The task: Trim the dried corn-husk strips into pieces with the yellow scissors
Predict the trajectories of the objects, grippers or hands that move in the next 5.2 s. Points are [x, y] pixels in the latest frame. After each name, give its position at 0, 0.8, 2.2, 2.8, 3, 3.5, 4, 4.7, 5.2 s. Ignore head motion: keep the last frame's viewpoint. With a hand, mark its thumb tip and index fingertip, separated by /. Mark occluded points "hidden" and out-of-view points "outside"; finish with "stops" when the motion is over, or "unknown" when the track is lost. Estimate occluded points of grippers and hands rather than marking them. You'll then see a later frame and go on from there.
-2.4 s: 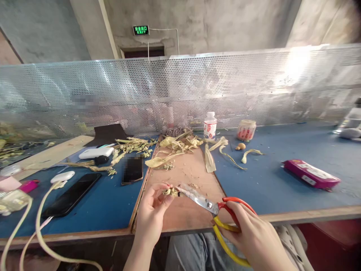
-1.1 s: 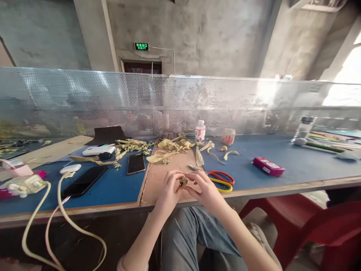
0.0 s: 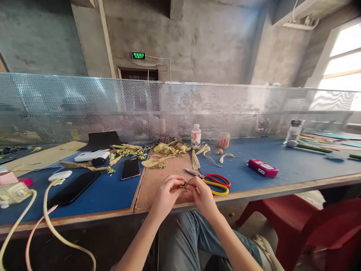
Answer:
scissors with yellow and red handles: [205, 178] [205, 178] [205, 178] [205, 178] [205, 178] [205, 178] [205, 178] [205, 173] [203, 161]
small knotted corn-husk bundle with black tie: [185, 185] [183, 186] [178, 182] [178, 184] [178, 182] [178, 183] [177, 180] [184, 158] [174, 154]
left hand: [184, 187]/[186, 186] [181, 187]/[186, 185] [178, 185]/[182, 179] [178, 184]/[180, 179] [178, 183]/[179, 179] [179, 183]/[180, 178] [179, 181]/[179, 175] [183, 157]/[183, 155] [172, 152]/[172, 151]
right hand: [189, 185]/[186, 188] [184, 199]/[185, 182] [178, 203]/[182, 181] [176, 203]/[181, 179] [177, 202]/[182, 179] [176, 203]/[181, 178] [176, 200]/[180, 175] [210, 180]/[206, 171] unknown

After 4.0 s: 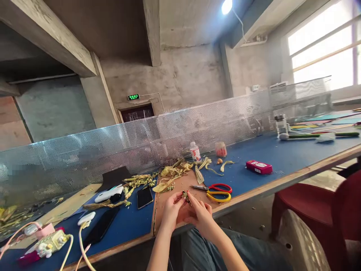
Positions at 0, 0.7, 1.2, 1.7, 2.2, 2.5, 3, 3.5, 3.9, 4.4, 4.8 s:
scissors with yellow and red handles: [209, 190] [208, 187] [206, 176] [204, 167] [195, 178] [200, 174] [199, 175] [199, 173] [197, 175] [196, 176] [193, 181]
small knotted corn-husk bundle with black tie: [186, 196] [187, 176] [179, 174] [176, 174] [175, 173] [176, 174] [175, 178] [177, 180] [178, 179] [174, 182] [176, 178]
left hand: [187, 197]/[187, 192] [186, 175]/[186, 174] [177, 173]/[177, 172] [174, 172]/[176, 172] [172, 174]/[173, 172] [173, 174]/[173, 173] [172, 172]/[177, 177] [174, 175]/[178, 179] [175, 175]/[178, 179] [173, 175]/[176, 181] [174, 174]/[176, 177]
right hand: [189, 216]/[187, 191] [214, 191]/[209, 183] unknown

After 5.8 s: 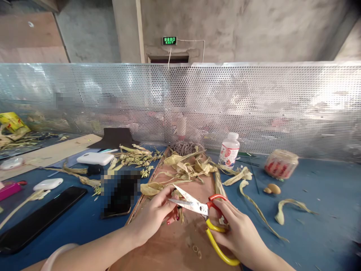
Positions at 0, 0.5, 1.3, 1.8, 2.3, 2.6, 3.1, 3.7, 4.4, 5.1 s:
scissors with yellow and red handles: [206, 210] [206, 211] [206, 213] [206, 216] [207, 214] [208, 212] [208, 211] [207, 211] [216, 207] [223, 193]
small knotted corn-husk bundle with black tie: [177, 205] [177, 206] [176, 206] [177, 208] [177, 206] [176, 205] [175, 204] [175, 205] [177, 202] [175, 197]
left hand: [178, 198]/[179, 201] [178, 198]/[177, 203] [179, 200]/[179, 202] [180, 200]/[183, 195] [179, 195]/[180, 201] [177, 196]/[178, 198] [177, 196]/[177, 197] [177, 195]/[175, 199] [176, 193]/[178, 199] [177, 190]/[177, 195]
right hand: [215, 224]/[211, 204] [214, 224]/[211, 205] [216, 224]/[212, 208] [216, 229]/[213, 214] [217, 227]/[214, 212] [219, 223]/[215, 212] [216, 222]/[215, 213] [215, 220]/[215, 212] [219, 218]/[221, 207] [223, 207]/[226, 196]

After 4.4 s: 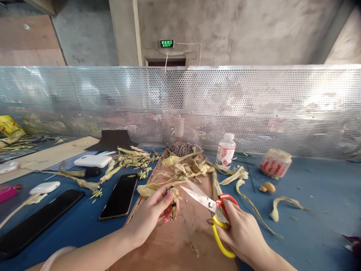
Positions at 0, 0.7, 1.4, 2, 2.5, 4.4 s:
scissors with yellow and red handles: [213, 206] [220, 193] [220, 188] [219, 191] [219, 189] [250, 171]
small knotted corn-husk bundle with black tie: [174, 202] [173, 198] [175, 220] [178, 221] stops
small greenish corn-husk piece: hidden hidden hidden [165, 197] [168, 196] [165, 206]
left hand: [173, 193]/[175, 199] [175, 190]/[175, 195] [180, 208]/[183, 207] [168, 206]/[169, 201] [169, 202]/[168, 197] [192, 164]/[191, 157]
right hand: [215, 217]/[218, 206] [220, 206]/[223, 196] [220, 200]/[223, 192] [219, 202]/[222, 197] [219, 201]/[222, 194] [246, 177]/[247, 181]

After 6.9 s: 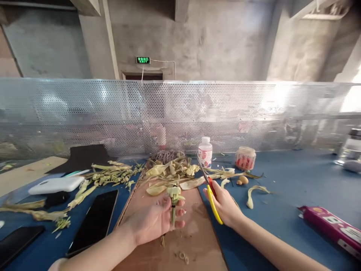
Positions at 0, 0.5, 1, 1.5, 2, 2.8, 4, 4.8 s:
scissors with yellow and red handles: [209, 184] [207, 195] [201, 200] [199, 202] [198, 203] [196, 203] [199, 199] [195, 205]
folded corn-husk bundle with stem: [174, 196] [171, 196] [164, 192] [163, 193] [162, 193] [161, 192] [164, 191] [162, 195]
left hand: [171, 200]/[177, 197] [170, 202]/[171, 202] [168, 198]/[170, 191] [170, 196]/[174, 189] [170, 196]/[179, 189] [169, 197]/[174, 190] [167, 196]/[167, 193] [169, 200]/[173, 188]
right hand: [204, 190]/[207, 193] [205, 205]/[207, 196] [204, 212]/[204, 201] [204, 213]/[204, 206] [203, 215]/[202, 208] [201, 215]/[201, 209] [200, 210]/[202, 205] [198, 218]/[198, 209]

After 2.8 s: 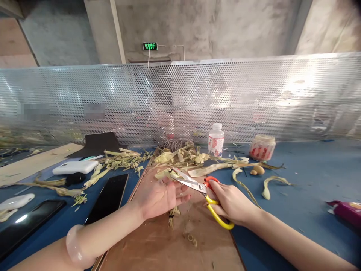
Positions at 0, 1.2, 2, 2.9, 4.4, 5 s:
scissors with yellow and red handles: [204, 189] [208, 185] [203, 190] [201, 195] [221, 167] [220, 164]
folded corn-husk bundle with stem: [169, 175] [172, 174] [169, 177] [169, 178] [174, 172] [179, 173]
left hand: [176, 180]/[182, 174] [174, 179]/[175, 176] [177, 183]/[181, 172] [180, 186]/[178, 176] [174, 175]/[176, 176] [176, 177]/[181, 173]
right hand: [209, 200]/[209, 194] [209, 196]/[211, 191] [206, 203]/[207, 195] [208, 210]/[204, 198] [219, 169]/[212, 181] [218, 169]/[211, 179]

